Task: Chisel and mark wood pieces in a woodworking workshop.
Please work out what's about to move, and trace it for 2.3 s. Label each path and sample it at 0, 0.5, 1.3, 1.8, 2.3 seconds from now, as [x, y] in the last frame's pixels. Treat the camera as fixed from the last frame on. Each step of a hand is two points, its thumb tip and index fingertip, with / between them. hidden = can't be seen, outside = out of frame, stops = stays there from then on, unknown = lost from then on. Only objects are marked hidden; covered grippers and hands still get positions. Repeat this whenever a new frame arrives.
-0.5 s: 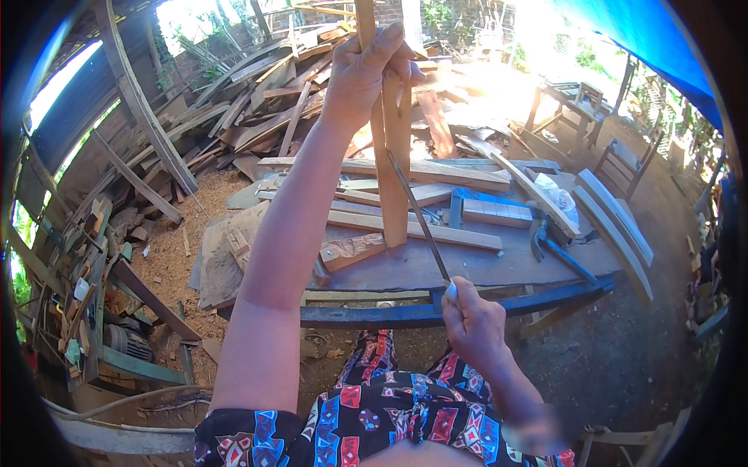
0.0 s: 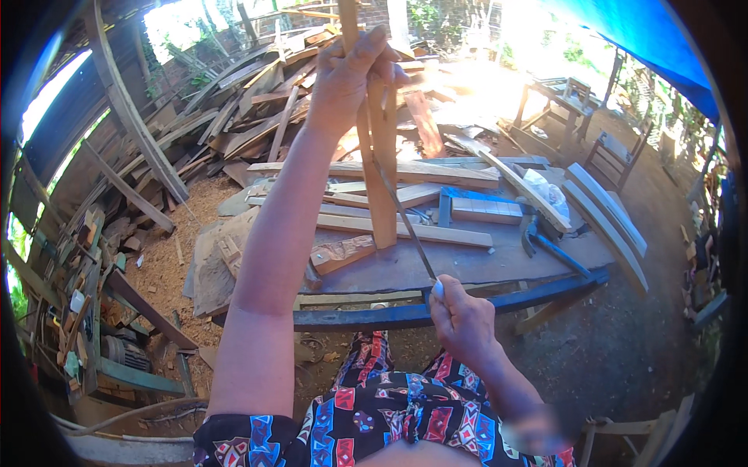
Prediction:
long light-brown wooden slats: [376, 134] [379, 139] [389, 142] [374, 148] [387, 147]
long metal blade tool with pale blue handle: [411, 233] [405, 233] [402, 204] [397, 207] [414, 214]
left hand: [376, 33]/[390, 60] [379, 39]/[393, 64] [404, 34]/[411, 62] [372, 28]/[381, 54] [397, 25]/[399, 51]
right hand: [434, 297]/[439, 282] [420, 281]/[428, 277] [411, 234]/[420, 232] [413, 250]/[419, 245] [427, 263]/[434, 254]

